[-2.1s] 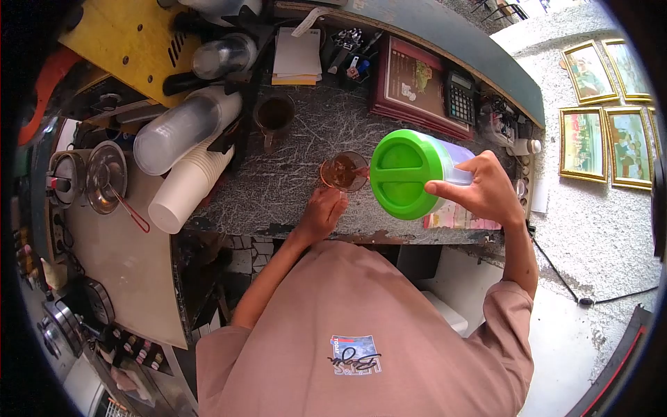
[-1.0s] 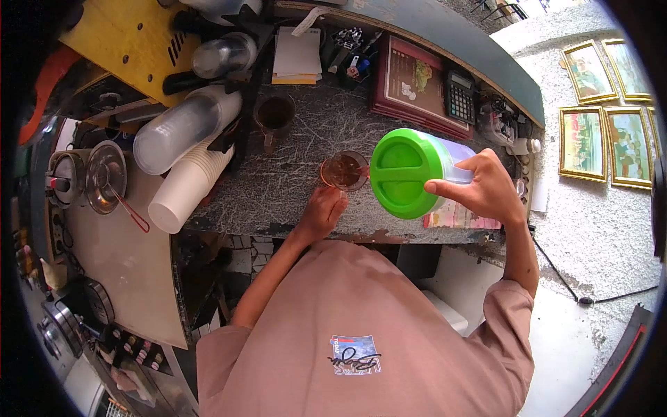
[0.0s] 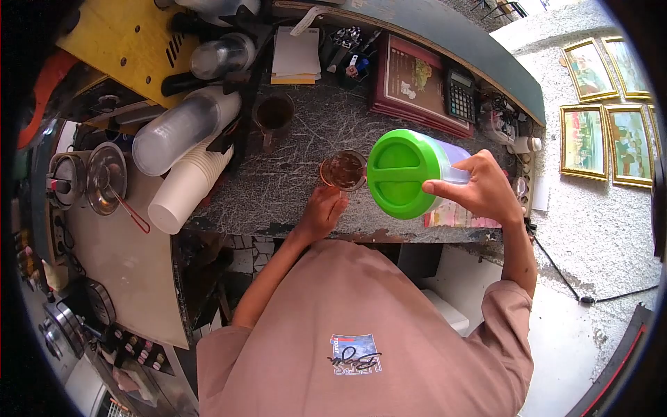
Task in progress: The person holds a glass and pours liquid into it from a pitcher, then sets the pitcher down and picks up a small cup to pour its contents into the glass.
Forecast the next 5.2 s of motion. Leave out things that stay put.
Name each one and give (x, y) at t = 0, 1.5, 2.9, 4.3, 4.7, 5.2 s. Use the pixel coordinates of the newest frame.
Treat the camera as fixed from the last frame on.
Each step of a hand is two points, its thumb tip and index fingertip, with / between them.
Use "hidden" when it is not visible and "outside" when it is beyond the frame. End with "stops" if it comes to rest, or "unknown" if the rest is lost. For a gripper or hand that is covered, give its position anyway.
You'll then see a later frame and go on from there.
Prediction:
clear glass mug: (344, 171) (344, 170) (302, 200) (129, 330) (123, 331) (113, 334)
plastic pitcher with green lid: (415, 173) (486, 176) (481, 180) stops
left hand: (345, 201)/(342, 202) (343, 198)/(342, 206) (296, 226)/(295, 226) (141, 337)/(147, 344) (133, 337)/(139, 344) (125, 337)/(129, 342)
right hand: (427, 189)/(444, 187) (508, 203)/(500, 197) (298, 215)/(296, 182) (142, 334)/(125, 324) (135, 334)/(119, 326) (124, 339)/(113, 334)

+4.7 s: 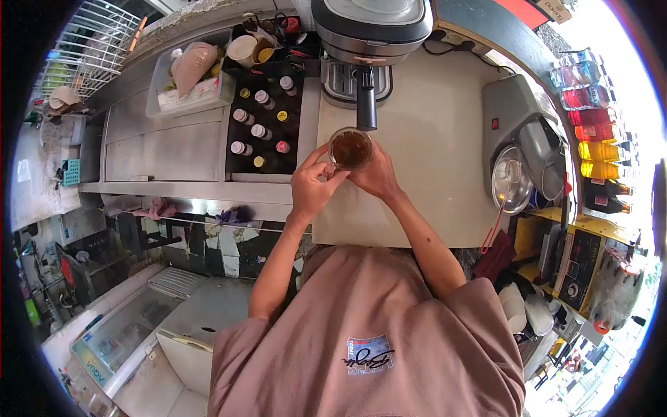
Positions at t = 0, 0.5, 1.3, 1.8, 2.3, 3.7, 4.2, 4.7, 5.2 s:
clear glass mug: (350, 150) (338, 120) (337, 116) (338, 116) (337, 117) stops
clear glass mug: (510, 318) (510, 318) (510, 318) (510, 318) (510, 318) (510, 318) (510, 318) (510, 319) (499, 330)
left hand: (344, 173)/(329, 178) (333, 144)/(320, 146) (329, 139)/(319, 138) (326, 138)/(319, 136) (325, 137)/(322, 131) (401, 225)/(395, 225) (468, 332)/(469, 327) (500, 327)/(498, 321) (491, 337)/(490, 332)
right hand: (339, 167)/(350, 137) (328, 141)/(335, 116) (325, 140)/(334, 109) (343, 142)/(342, 124) (336, 140)/(345, 119) (442, 257)/(443, 251) (479, 330)/(482, 328) (503, 321)/(516, 315) (490, 328)/(505, 325)

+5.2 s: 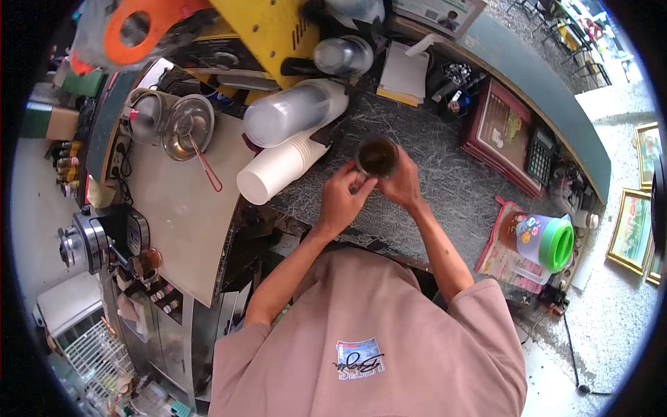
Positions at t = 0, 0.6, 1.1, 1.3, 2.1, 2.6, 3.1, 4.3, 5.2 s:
clear glass mug: (376, 158) (312, 224) (213, 246) (190, 256) (171, 283) stops
left hand: (373, 182)/(363, 181) (300, 250)/(288, 252) (211, 267)/(208, 274) (190, 274)/(190, 282) (175, 295)/(176, 299) (175, 295)/(179, 303) (176, 294)/(176, 305) (173, 293)/(166, 285) (206, 260)/(210, 261)
right hand: (369, 173)/(380, 141) (301, 236)/(307, 208) (215, 255)/(203, 233) (195, 266)/(181, 246) (179, 292)/(163, 278) (180, 290)/(164, 276) (180, 286)/(165, 277) (182, 284)/(164, 270) (216, 237)/(215, 233)

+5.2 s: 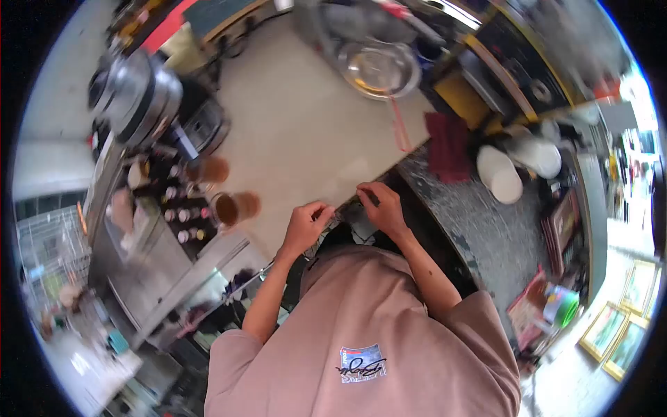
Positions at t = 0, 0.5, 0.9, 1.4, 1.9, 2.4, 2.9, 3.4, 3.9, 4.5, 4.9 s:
clear glass mug: hidden hidden (550, 346) (541, 346) (526, 355) (527, 277) (540, 228) (538, 227) (529, 223) stops
plastic pitcher with green lid: (554, 303) (554, 303) (554, 303) (554, 303) (554, 303) (554, 303) (554, 303) (555, 303) (561, 285) (554, 260) (555, 258)
left hand: (331, 210)/(330, 212) (462, 230)/(460, 229) (508, 267)/(507, 265) (512, 266)/(512, 264) (513, 273)/(512, 270) (521, 292)/(537, 267) (531, 240)/(542, 213) (532, 242)/(541, 214) (522, 240)/(517, 241) stops
right hand: (362, 192)/(362, 187) (490, 254)/(492, 250) (524, 320)/(524, 318) (539, 338)/(542, 350) (528, 360)/(525, 364) (524, 276)/(513, 264) (549, 316)/(548, 319) (560, 326)/(558, 321) (577, 310)/(567, 308) (573, 270)/(566, 281) (573, 265)/(568, 278)

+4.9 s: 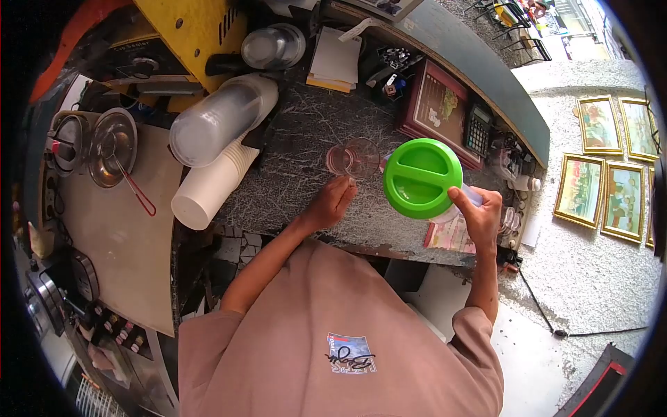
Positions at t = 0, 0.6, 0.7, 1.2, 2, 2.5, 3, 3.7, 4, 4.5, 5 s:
right hand: (449, 189)/(456, 205) (446, 189)/(452, 195) (446, 189)/(453, 192) (448, 190)/(456, 192) (450, 189)/(459, 194) (451, 189)/(460, 191) (451, 188)/(460, 191) (449, 190)/(464, 194) (449, 189)/(463, 194) (449, 191)/(461, 197) (446, 190)/(458, 196)

